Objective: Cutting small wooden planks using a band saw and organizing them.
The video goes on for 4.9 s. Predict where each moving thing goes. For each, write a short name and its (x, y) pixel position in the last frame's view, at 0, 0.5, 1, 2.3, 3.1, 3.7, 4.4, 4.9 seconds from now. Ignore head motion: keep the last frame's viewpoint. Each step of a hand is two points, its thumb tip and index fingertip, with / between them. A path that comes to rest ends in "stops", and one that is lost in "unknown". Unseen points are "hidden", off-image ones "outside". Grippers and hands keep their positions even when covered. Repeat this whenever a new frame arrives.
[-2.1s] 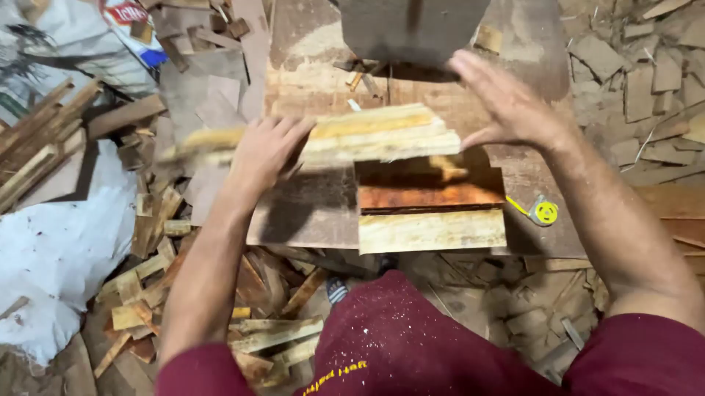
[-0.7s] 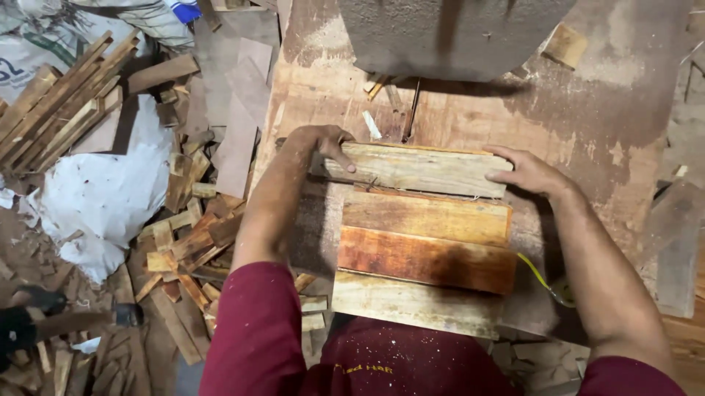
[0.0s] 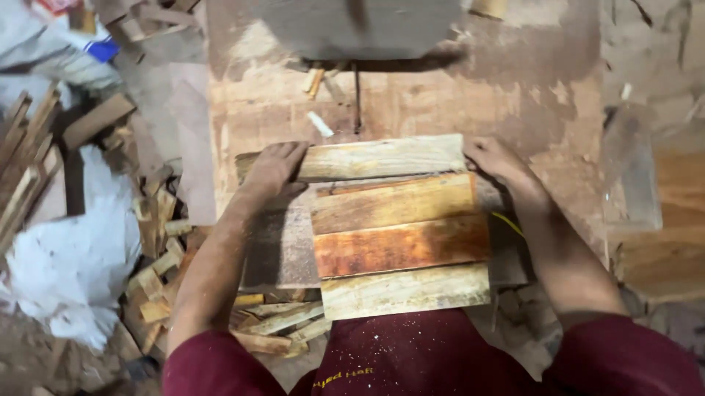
bundle of pale wooden planks: (358, 161) (370, 151) (377, 143) (376, 130) (374, 126) (349, 144) (336, 155) (325, 142)
left hand: (304, 187)/(304, 141) (313, 185)/(308, 130) (315, 177)/(312, 130) (315, 171)/(305, 126) (316, 171)/(302, 128) (301, 182)/(293, 137) (292, 200)/(284, 158) (289, 173)/(284, 125)
right hand: (464, 147)/(470, 164) (466, 159)/(460, 151) (465, 158)/(452, 147) (459, 148)/(457, 127) (456, 132)/(458, 119) (439, 135)/(442, 129) (457, 94)/(457, 87) (349, 164)/(341, 117)

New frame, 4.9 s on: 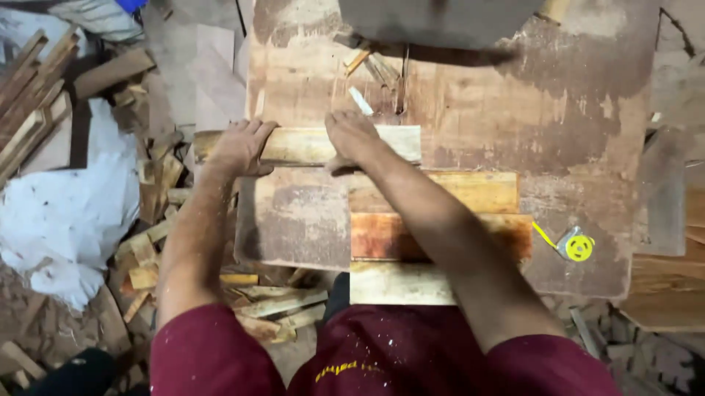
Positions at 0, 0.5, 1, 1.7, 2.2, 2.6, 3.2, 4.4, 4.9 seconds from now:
bundle of pale wooden planks: (311, 146) (309, 133) (309, 122) (317, 115) (316, 113) (317, 117) (319, 119) (339, 130) (351, 181)
left hand: (270, 171)/(273, 122) (268, 156)/(274, 107) (264, 149)/(269, 98) (269, 141)/(275, 91) (266, 139)/(275, 89) (273, 144)/(279, 95) (272, 147)/(279, 96) (289, 156)/(296, 112) (307, 199)/(306, 161)
right hand: (331, 173)/(330, 125) (350, 156)/(337, 102) (344, 143)/(334, 92) (345, 146)/(342, 89) (344, 143)/(342, 87) (349, 142)/(344, 91) (350, 146)/(344, 91) (358, 154)/(357, 100) (466, 164)/(467, 160)

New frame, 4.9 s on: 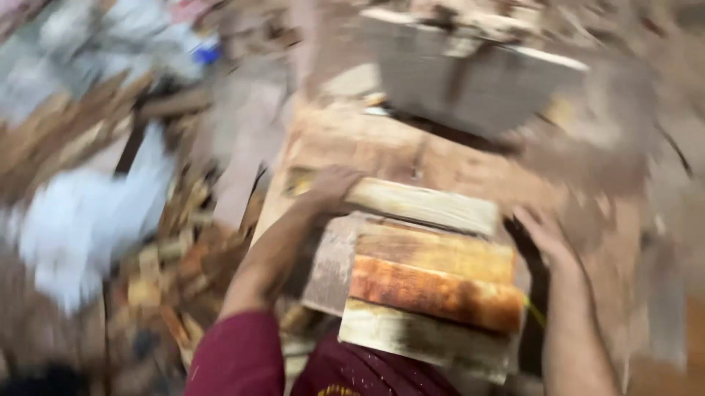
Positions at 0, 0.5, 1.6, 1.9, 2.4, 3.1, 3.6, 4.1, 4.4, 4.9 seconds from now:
bundle of pale wooden planks: (402, 202) (439, 210) (518, 232) (490, 226) (497, 228) (505, 230) (461, 224) (451, 195) (458, 196) (457, 192)
orange-stained short plank: (436, 295) (436, 295) (503, 269) (519, 227) (517, 217) (529, 217) (517, 221) (537, 211) (543, 212) (545, 210)
left hand: (357, 209)/(366, 174) (380, 225)/(398, 189) (459, 295)/(470, 231) (468, 245)/(493, 188) (474, 224)/(497, 187) (488, 236)/(513, 186) (451, 228)/(451, 177) (423, 214)/(429, 160) (428, 213)/(431, 168) (429, 209)/(432, 166)
right hand: (518, 211)/(518, 208) (526, 249)/(523, 237) (608, 332)/(627, 296) (618, 270)/(618, 243) (602, 278)/(611, 257) (623, 275)/(613, 253) (530, 251)/(553, 208) (527, 245)/(545, 184) (529, 238)/(544, 186) (531, 236)/(552, 189)

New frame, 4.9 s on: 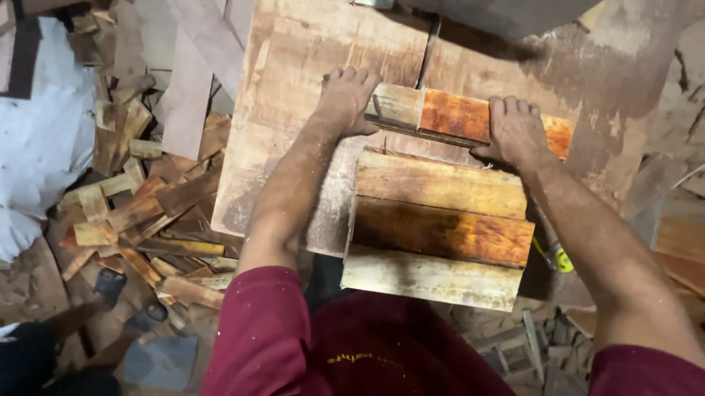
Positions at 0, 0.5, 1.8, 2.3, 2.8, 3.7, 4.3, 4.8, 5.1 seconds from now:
bundle of pale wooden planks: (403, 109) (404, 108) (402, 99) (405, 97) (407, 92) (404, 105) (406, 100) (399, 108) (401, 106)
orange-stained short plank: (487, 122) (488, 120) (485, 114) (488, 111) (493, 107) (487, 118) (481, 118) stops
small square wood block: (592, 15) (592, 15) (592, 15) (592, 15) (592, 15) (592, 15) (571, 34) (551, 52) (538, 64)
right hand: (474, 150)/(496, 99) (470, 150)/(492, 88) (471, 147)/(496, 87) (473, 147)/(498, 88) (472, 143)/(496, 84) (475, 106)/(483, 90) (538, 36)/(541, 18) (552, 23)/outside (562, 67)/(562, 62)

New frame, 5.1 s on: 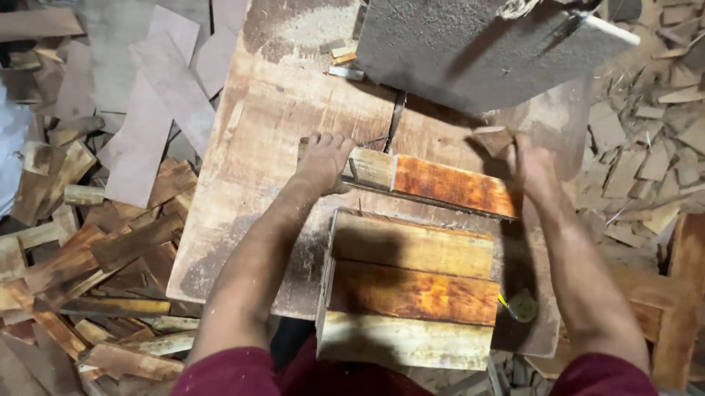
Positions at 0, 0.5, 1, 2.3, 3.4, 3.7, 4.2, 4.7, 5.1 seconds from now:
bundle of pale wooden planks: (380, 171) (379, 170) (378, 170) (378, 155) (377, 140) (377, 140) (403, 156) (420, 160) (419, 176)
orange-stained short plank: (456, 187) (456, 187) (456, 187) (446, 170) (445, 158) (445, 156) (442, 151) (448, 147) (440, 162)
small square wood block: (493, 141) (410, 136) (615, 125) hidden hidden hidden hidden hidden hidden
bunch of short pale offcuts: hidden hidden hidden hidden hidden hidden (362, 129) (357, 123) (151, 215)
left hand: (347, 191)/(349, 145) (348, 195)/(348, 146) (347, 191)/(349, 146) (350, 180)/(350, 130) (345, 165)/(350, 113) (344, 163)/(348, 113) (342, 151)/(337, 114) (345, 148)/(341, 103) (180, 232)/(151, 213)
right hand: (516, 146)/(514, 141) (437, 135)/(427, 122) (454, 193)/(477, 143) (432, 197)/(443, 148) (430, 187)/(447, 138) (430, 184)/(446, 133) (429, 175)/(446, 127) (429, 170)/(443, 122) (424, 186)/(433, 138)

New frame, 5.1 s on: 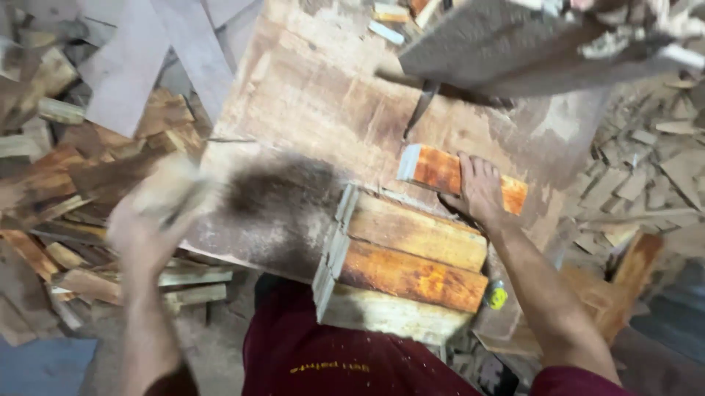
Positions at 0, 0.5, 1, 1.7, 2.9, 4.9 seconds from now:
bundle of pale wooden planks: (441, 189) (440, 197) (460, 202) (483, 211) (438, 370) (318, 304)
orange-stained short plank: (463, 178) (464, 185) (472, 186) (495, 195) (442, 362) (329, 302)
bunch of short pale offcuts: (171, 192) outside hidden hidden hidden hidden
left hand: (199, 214)/(171, 190) outside (358, 219)/(354, 191) (455, 196)/(415, 197) (361, 384)/(344, 358) (248, 316)/(257, 266)
right hand: (443, 199)/(461, 154) (445, 205)/(459, 157) (507, 197)/(527, 177) (518, 193)/(531, 188) (509, 370)/(508, 344) unknown

